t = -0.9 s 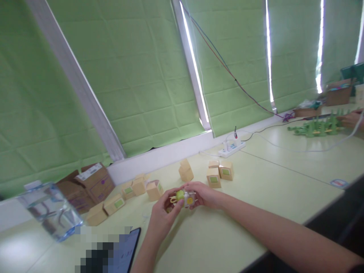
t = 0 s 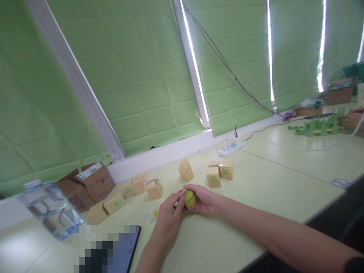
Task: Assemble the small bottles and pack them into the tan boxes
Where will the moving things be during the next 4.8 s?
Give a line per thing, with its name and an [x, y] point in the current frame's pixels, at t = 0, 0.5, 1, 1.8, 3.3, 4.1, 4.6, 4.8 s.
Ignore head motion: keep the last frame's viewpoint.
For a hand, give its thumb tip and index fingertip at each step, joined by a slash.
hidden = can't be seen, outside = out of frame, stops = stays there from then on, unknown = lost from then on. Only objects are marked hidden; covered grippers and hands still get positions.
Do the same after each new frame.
green bottle cap with white insert: [190, 198] [182, 197] [186, 190] [187, 186] stops
clear bottle body with yellow label: [191, 206] [189, 201] [187, 197] [188, 192] stops
green bottle cap: [163, 221] [163, 221] [163, 221] [163, 221] [163, 221] [163, 221] [171, 217] [175, 218]
left hand: [187, 200]/[189, 194] [185, 201]/[185, 190] [174, 198]/[177, 192] [179, 204]/[184, 207] [164, 210]/[167, 209] [176, 203]/[178, 204] [181, 224]/[177, 212] [184, 228]/[181, 213]
right hand: [184, 188]/[180, 195] [182, 195]/[178, 186] [188, 198]/[183, 185] [186, 216]/[185, 218] [186, 217]/[184, 219] [180, 203]/[184, 209] [186, 214]/[189, 215] [187, 214]/[190, 215]

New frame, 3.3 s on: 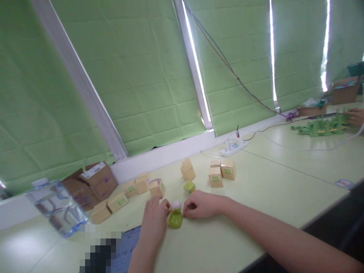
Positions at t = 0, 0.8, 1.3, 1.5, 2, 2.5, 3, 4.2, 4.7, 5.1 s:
green bottle cap: [175, 219] [175, 219] [175, 215] [178, 216] [181, 213] [179, 207] [178, 202] [182, 202] [184, 205] [181, 198]
small cream ring pin: hidden hidden [183, 210] [184, 209] [184, 207] [183, 201] [180, 199] hidden hidden [183, 196]
left hand: [166, 209]/[169, 208] [179, 203]/[181, 203] [184, 223]/[179, 211] [186, 227]/[183, 212] [184, 222]/[183, 206] [185, 211]/[181, 198] [182, 208]/[180, 192] [184, 207]/[185, 196] [188, 210]/[189, 198] [185, 203]/[182, 191]
right hand: [189, 216]/[186, 218] [182, 202]/[186, 208] [188, 213]/[191, 214] [190, 213]/[193, 214] [190, 211]/[192, 213] [187, 201]/[189, 207] [184, 200]/[181, 198] [185, 204]/[184, 207] [186, 206]/[189, 211] [186, 194]/[184, 194]

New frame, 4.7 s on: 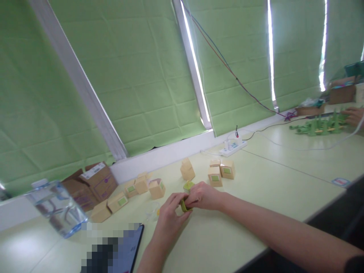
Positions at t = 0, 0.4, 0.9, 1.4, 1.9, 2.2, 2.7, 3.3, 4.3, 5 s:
green bottle cap: [184, 205] [181, 197] [184, 197] [186, 195] [188, 196] [189, 195] [183, 199] [181, 197] [173, 194] [175, 194]
pale pink bottle insert: hidden hidden hidden hidden hidden hidden hidden hidden [182, 207] [183, 188]
small cream ring pin: hidden [183, 196] [186, 196] [184, 197] [182, 200] [181, 200] [177, 200] [173, 201] hidden hidden
left hand: [188, 209]/[189, 198] [185, 202]/[182, 190] [187, 202]/[184, 190] [182, 196]/[185, 199] [183, 199]/[182, 206] [181, 200]/[179, 205] [177, 198]/[176, 204] [186, 203]/[180, 190] [181, 198]/[172, 189] [181, 198]/[174, 187]
right hand: [186, 206]/[189, 211] [186, 193]/[184, 194] [188, 193]/[190, 199] [189, 190]/[187, 194] [190, 191]/[185, 193] [192, 192]/[185, 194] [189, 196]/[180, 192] [182, 195]/[179, 185] [185, 218]/[184, 202] [183, 192]/[183, 182]

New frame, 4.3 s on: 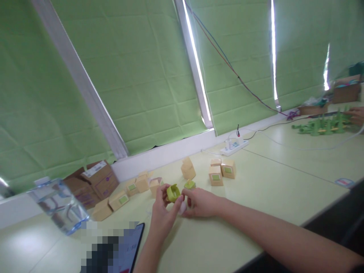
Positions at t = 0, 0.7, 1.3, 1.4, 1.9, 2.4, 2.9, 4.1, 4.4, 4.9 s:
pale pink bottle insert: [183, 206] [184, 187] [182, 191] [182, 191] [182, 195] [183, 195] [184, 196] [181, 194] stops
left hand: [181, 197]/[172, 188] [181, 197]/[174, 186] [183, 199]/[175, 188] [183, 200]/[175, 189] [183, 203]/[176, 190] [182, 195]/[180, 190] [184, 195]/[183, 189] [176, 192]/[179, 185] stops
right hand: [185, 217]/[184, 202] [184, 191]/[183, 181] [182, 196]/[183, 188] [182, 196]/[183, 188] [182, 201]/[181, 192] [184, 200]/[182, 192] [184, 202]/[181, 194] [181, 199]/[176, 189] stops

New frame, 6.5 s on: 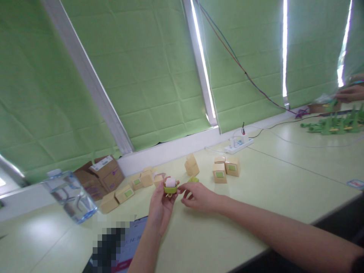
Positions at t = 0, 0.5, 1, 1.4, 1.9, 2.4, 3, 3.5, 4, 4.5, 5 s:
green bottle cap: [171, 190] [173, 193] [173, 193] [172, 190] [177, 188] [183, 191] [182, 191] [178, 188] [182, 193] stops
pale pink bottle insert: [170, 183] [173, 185] [174, 187] [175, 185] [182, 186] hidden hidden hidden hidden hidden hidden
clear bottle body with yellow label: hidden hidden hidden [186, 190] [191, 186] [191, 190] [187, 191] [183, 191] [184, 198] stops
small tan box with green label: [159, 180] [159, 180] [159, 180] [159, 180] [159, 180] [159, 180] [159, 180] [159, 180] [159, 180] [162, 181] [168, 183]
left hand: [165, 182]/[170, 178] [168, 185]/[173, 180] [167, 184]/[173, 180] [171, 185]/[171, 179] [176, 186]/[175, 182] [182, 190]/[182, 185] [183, 190]/[186, 189] [183, 190]/[178, 181] [186, 198]/[184, 187] [163, 180]/[159, 173] [167, 179]/[163, 177]
right hand: [184, 201]/[178, 194] [161, 204]/[152, 201] [177, 212]/[172, 201] [187, 201]/[185, 183] [190, 195]/[183, 179] [189, 200]/[182, 185] [184, 202]/[181, 190] [188, 196]/[185, 176] [194, 189]/[189, 179] [192, 186]/[189, 178] [183, 204]/[177, 191]

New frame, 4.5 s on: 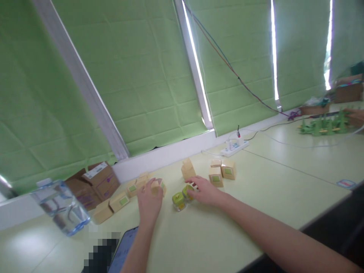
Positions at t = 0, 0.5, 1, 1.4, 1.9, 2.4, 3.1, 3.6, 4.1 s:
green bottle cap: [178, 199] [178, 198] [181, 191] [180, 198] [183, 182] hidden hidden hidden hidden
small cream ring pin: hidden hidden [181, 190] [179, 190] [183, 177] hidden hidden hidden hidden
clear bottle body with yellow label: [180, 206] [179, 205] [180, 199] [181, 207] [184, 191] hidden hidden hidden hidden
small tan box with green label: [159, 187] [165, 189] [167, 190] [174, 193] [181, 199] [186, 199] [186, 202] [185, 207] [186, 208]
left hand: [160, 186]/[156, 179] [164, 185]/[160, 183] [174, 192]/[169, 186] [183, 199]/[180, 188] [183, 194]/[175, 187] [185, 195]/[175, 189] [181, 193]/[174, 188] [183, 195]/[180, 189] [182, 195]/[183, 195]
right hand: [189, 191]/[186, 183] [180, 211]/[174, 197] [181, 203]/[178, 187] [181, 205]/[177, 195] [183, 190]/[181, 178] [185, 188]/[181, 178] [185, 191]/[180, 182] [187, 194]/[187, 188] [188, 194]/[184, 193]

